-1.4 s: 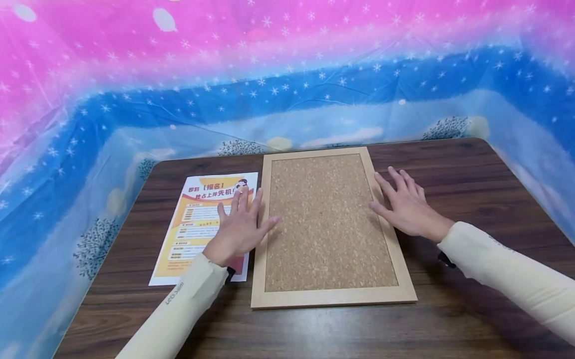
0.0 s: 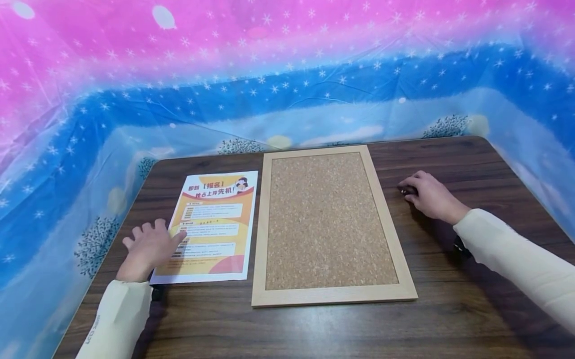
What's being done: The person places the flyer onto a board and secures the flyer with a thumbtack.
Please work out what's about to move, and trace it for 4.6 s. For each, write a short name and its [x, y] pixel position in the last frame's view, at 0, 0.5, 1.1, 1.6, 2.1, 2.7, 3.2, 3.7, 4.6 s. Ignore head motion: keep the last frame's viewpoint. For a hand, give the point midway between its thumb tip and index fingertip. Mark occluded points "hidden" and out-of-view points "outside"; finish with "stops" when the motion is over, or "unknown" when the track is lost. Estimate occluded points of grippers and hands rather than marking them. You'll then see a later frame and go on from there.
orange and white printed flyer: [208, 223] [208, 223] [209, 221] [207, 201] [244, 204] [294, 210] [320, 210] stops
small thumbtack: [402, 190] [401, 190] [400, 189] [397, 174] [384, 177] [370, 168] [334, 158] [323, 161] [323, 160]
left hand: [176, 227] [173, 235] [160, 231] [154, 209] [193, 206] [248, 210] [277, 225] stops
right hand: [393, 190] [391, 191] [391, 189] [388, 176] [376, 176] [362, 169] [328, 160] [315, 160] [316, 159]

